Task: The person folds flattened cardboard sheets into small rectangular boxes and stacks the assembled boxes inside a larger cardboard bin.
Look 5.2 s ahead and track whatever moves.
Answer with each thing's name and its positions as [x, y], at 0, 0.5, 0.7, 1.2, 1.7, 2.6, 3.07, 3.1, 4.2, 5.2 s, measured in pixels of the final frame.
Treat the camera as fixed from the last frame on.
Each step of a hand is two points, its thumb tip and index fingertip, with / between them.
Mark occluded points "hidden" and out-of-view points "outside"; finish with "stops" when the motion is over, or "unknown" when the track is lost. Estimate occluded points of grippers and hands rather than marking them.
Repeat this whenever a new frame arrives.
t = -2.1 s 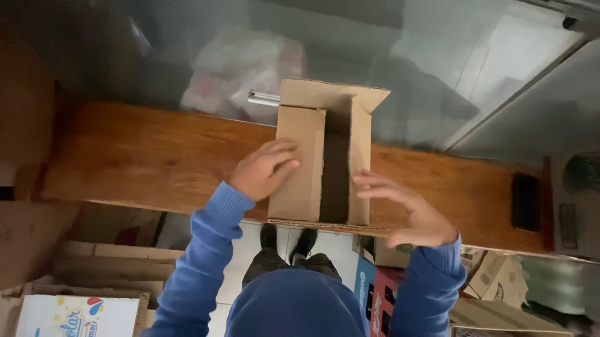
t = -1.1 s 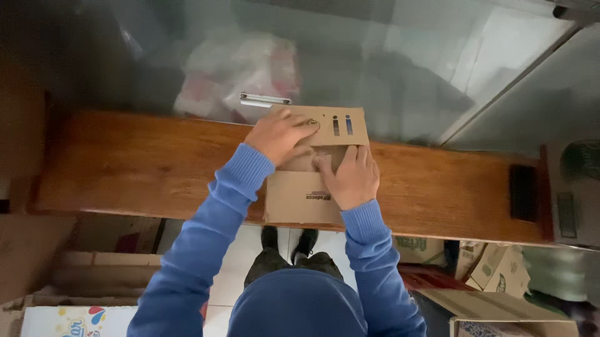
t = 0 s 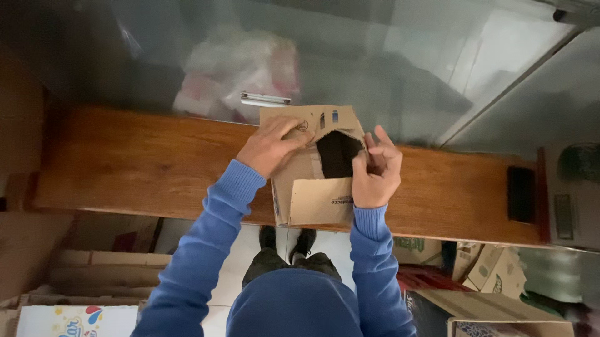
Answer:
small brown cardboard box: [317, 167] [316, 166] [316, 165] [325, 175] [324, 178] [319, 179] [320, 176] stops
left hand: [301, 145]/[308, 138] [299, 148]/[302, 143] [294, 150]/[303, 146] [318, 180]/[323, 172] [328, 189]/[313, 182] [329, 184]/[307, 189] [336, 173]/[310, 186] [334, 172]/[310, 186] [303, 163]/[283, 188] [303, 161]/[276, 146]
right hand: [362, 153]/[370, 154] [381, 150]/[383, 157] [382, 148]/[376, 155] [316, 197]/[319, 179] [324, 203]/[332, 193] [325, 199]/[331, 193] [318, 200]/[329, 185] [317, 200]/[327, 186] [332, 195]/[335, 192] [367, 172]/[361, 158]

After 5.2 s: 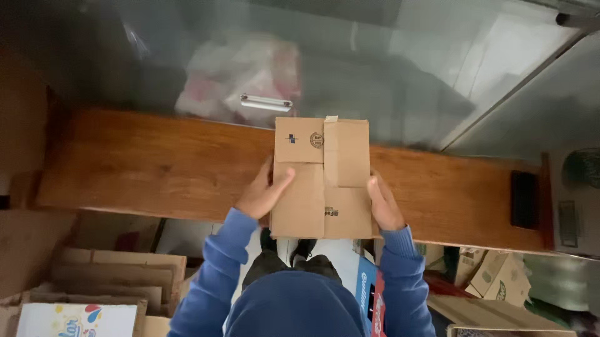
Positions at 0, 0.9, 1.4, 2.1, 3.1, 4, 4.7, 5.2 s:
small brown cardboard box: [322, 178] [320, 160] [317, 173] [318, 182] [316, 179] [321, 186] [335, 172] [393, 204]
left hand: [304, 164]/[277, 149] [273, 177]/[262, 152] [307, 155]/[282, 107] [295, 177]/[265, 144] [305, 174]/[284, 150] [218, 168]/[241, 169] [263, 169]/[268, 154] [328, 185]/[334, 168]
right hand: [368, 176]/[363, 162] [379, 198]/[375, 166] [312, 210]/[337, 166] [325, 182]/[339, 152] [331, 171]/[333, 160] [424, 192]/[401, 192] [386, 222]/[392, 191] [447, 294]/[451, 246]

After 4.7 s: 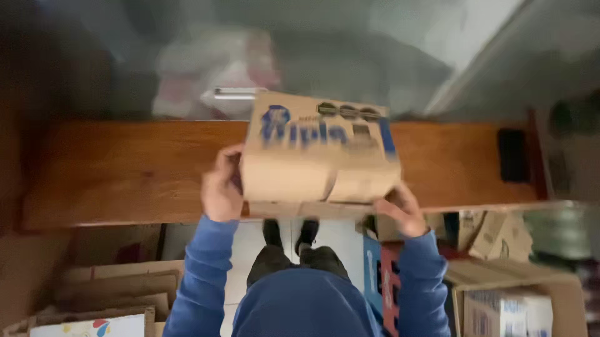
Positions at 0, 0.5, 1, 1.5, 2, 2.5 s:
small brown cardboard box: [321, 154] [382, 178] [518, 292] outside outside outside
left hand: [245, 160]/[249, 145] [313, 168]/[318, 150] [484, 267]/[512, 234] outside outside outside
right hand: [378, 197]/[380, 166] [445, 259]/[444, 212] outside outside outside outside

